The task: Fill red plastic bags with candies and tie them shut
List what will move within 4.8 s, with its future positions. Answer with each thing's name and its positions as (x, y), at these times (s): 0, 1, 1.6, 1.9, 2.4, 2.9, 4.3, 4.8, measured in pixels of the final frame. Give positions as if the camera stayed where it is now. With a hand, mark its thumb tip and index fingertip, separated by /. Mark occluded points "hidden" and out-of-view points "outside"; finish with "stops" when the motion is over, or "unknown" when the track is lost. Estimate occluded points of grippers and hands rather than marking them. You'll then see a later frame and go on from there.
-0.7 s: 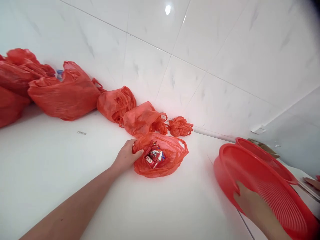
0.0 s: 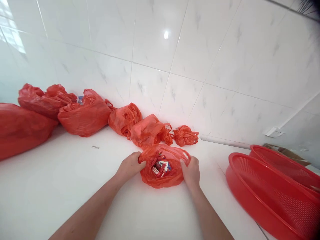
red plastic bag with candies: (163, 167) (170, 156) (169, 167) (169, 168) (167, 167) (164, 164) (162, 167) (161, 167)
left hand: (146, 161)/(142, 162) (155, 123)/(150, 118) (175, 134)/(175, 136) (172, 146)/(171, 140) (164, 145)/(167, 147) (162, 136)/(161, 137) (159, 154)/(159, 156) unknown
right hand: (183, 158)/(188, 156) (204, 133)/(200, 140) (170, 146)/(165, 136) (172, 137)/(168, 148) (171, 142)/(161, 139) (170, 144)/(164, 137) (175, 140)/(170, 137) (173, 169)/(170, 147)

